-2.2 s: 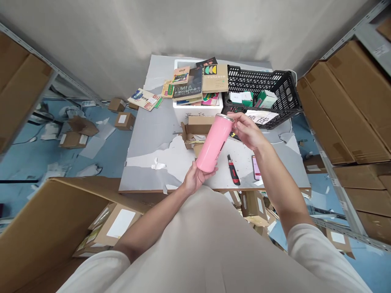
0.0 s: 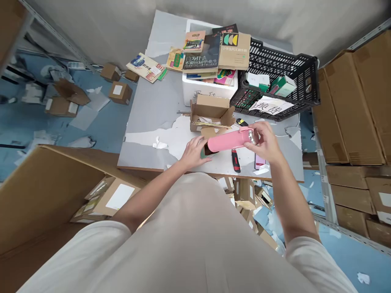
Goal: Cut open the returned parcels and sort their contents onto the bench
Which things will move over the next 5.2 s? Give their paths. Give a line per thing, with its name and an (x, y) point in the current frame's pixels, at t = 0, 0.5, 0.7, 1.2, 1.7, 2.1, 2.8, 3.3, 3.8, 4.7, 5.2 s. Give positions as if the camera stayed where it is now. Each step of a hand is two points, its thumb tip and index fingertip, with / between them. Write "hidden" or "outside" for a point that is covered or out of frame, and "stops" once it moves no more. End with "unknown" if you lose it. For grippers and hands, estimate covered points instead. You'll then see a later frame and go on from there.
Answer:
pink bottle: (230, 140) (212, 145) (211, 149) (213, 148) hidden hidden hidden hidden hidden hidden hidden
green and white product box: (206, 150) (204, 147) (206, 148) (213, 146) (215, 147) (213, 148) (214, 148) (230, 140) (341, 79) (304, 92) (304, 92)
opened cardboard shipping box: (211, 115) (211, 115) (211, 115) (211, 115) (211, 115) (211, 115) (211, 115) (211, 115) (211, 115) (211, 115) (212, 130)
left hand: (213, 161)/(210, 141) (207, 157)/(204, 144) (209, 158)/(205, 144) (207, 156)/(205, 139) (211, 158)/(212, 151) (213, 158)/(208, 140) (213, 157)/(211, 139) (204, 129)/(198, 114) (204, 130)/(202, 120) (198, 130)/(179, 111) (194, 142)/(191, 131)
right hand: (243, 145)/(247, 128) (219, 153)/(213, 144) (213, 157)/(207, 148) (214, 158)/(216, 142) (231, 135)/(221, 134) (215, 154)/(213, 147) (213, 163)/(212, 151) (233, 150)/(236, 141) (338, 77)/(354, 80) unknown

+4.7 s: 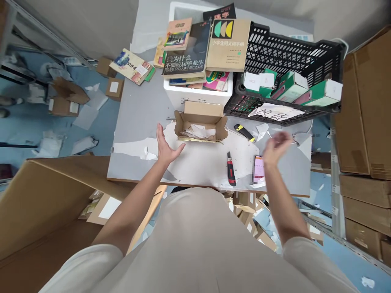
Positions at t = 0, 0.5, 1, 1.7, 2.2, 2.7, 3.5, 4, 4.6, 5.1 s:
opened cardboard shipping box: (201, 124) (199, 145) (195, 159) (195, 158) (204, 156) (226, 168) (298, 269) (285, 274) hidden hidden
white paper strip: (258, 185) (258, 185) (258, 185) (258, 185) (258, 185) (258, 185) (258, 185) (258, 185) (258, 185) (250, 184)
left hand: (184, 146)/(161, 125) (181, 157)/(178, 144) (181, 177)/(172, 159) (180, 171)/(173, 160) (189, 166)/(177, 151) (208, 176)/(201, 157) (282, 245)/(280, 226) (295, 246)/(286, 234) (223, 176)/(218, 169) (254, 188)/(261, 179)

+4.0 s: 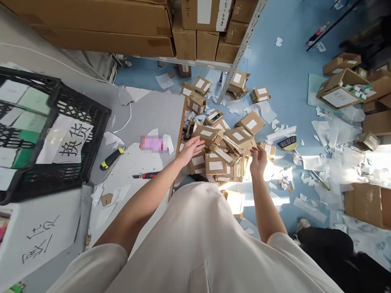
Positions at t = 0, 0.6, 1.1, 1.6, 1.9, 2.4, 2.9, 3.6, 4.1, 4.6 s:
white paper strip: (168, 144) (168, 144) (169, 153) (169, 162) (195, 158) hidden hidden hidden hidden hidden
crumpled white paper scrap: (123, 277) (123, 277) (123, 277) (123, 277) (123, 277) (123, 277) (123, 277) (123, 277) (126, 279) (96, 237)
left hand: (199, 140)/(200, 137) (144, 195)/(143, 194) (169, 155)/(160, 147) (171, 161)/(164, 157) (182, 163)/(176, 157) (163, 167)/(159, 162) (157, 176)/(154, 168) (138, 246)/(126, 253) (127, 271)/(121, 275) (98, 241)/(97, 234)
right hand: (256, 152)/(255, 146) (178, 146)/(174, 139) (179, 143)/(175, 142) (173, 164)/(178, 159) (202, 158)/(202, 159) (172, 153)/(171, 145) (163, 156)/(158, 152) (123, 193)/(115, 193) (100, 195)/(102, 195) (101, 201)/(107, 195)

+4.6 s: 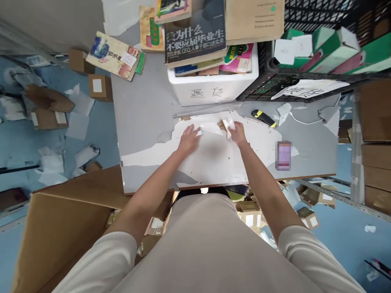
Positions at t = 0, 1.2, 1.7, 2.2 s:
crumpled white paper scrap: (199, 132) (239, 136) (284, 169) hidden
torn white and brown label scrap: (227, 125) (282, 113) (282, 168) hidden
white paper scrap: (284, 112) (284, 110) (283, 167) hidden
left hand: (198, 136)/(199, 130) (239, 133)/(237, 140) unknown
right hand: (227, 125)/(228, 125) (287, 113)/(288, 112) (289, 173)/(286, 168) (294, 259)/(290, 250)

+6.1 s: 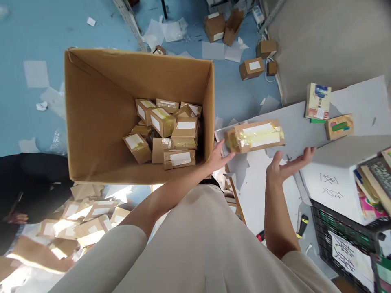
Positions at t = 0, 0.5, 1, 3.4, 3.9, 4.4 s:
cardboard parcel with white label: (180, 159) (178, 156) (171, 157) (262, 162) stops
cardboard parcel with yellow tape: (162, 122) (162, 122) (162, 122) hidden (162, 123) (164, 130)
left hand: (234, 154)/(226, 140) (172, 161)/(164, 155) (161, 157)/(160, 154) unknown
right hand: (279, 154)/(310, 147) (188, 161)/(195, 155) (185, 163)/(190, 159) unknown

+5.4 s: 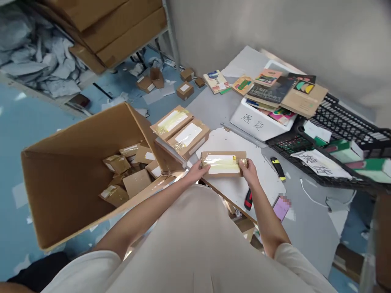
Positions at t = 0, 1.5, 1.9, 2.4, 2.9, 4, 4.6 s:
red and black utility knife: (249, 198) (249, 198) (254, 189) (255, 187) (239, 166) (239, 171) (248, 181)
cardboard parcel with yellow tape: (223, 164) (234, 167) stops
left hand: (211, 166)/(210, 160) (221, 162)/(219, 152) (220, 169)/(219, 155) (223, 178)/(230, 174) (225, 174)/(230, 173) (224, 175)/(227, 174) (223, 174)/(226, 173)
right hand: (239, 161)/(241, 159) (243, 182)/(258, 178) (251, 191)/(260, 188) (253, 194)/(260, 189) (244, 177)/(240, 161) (242, 177)/(231, 163) (260, 190)/(244, 176)

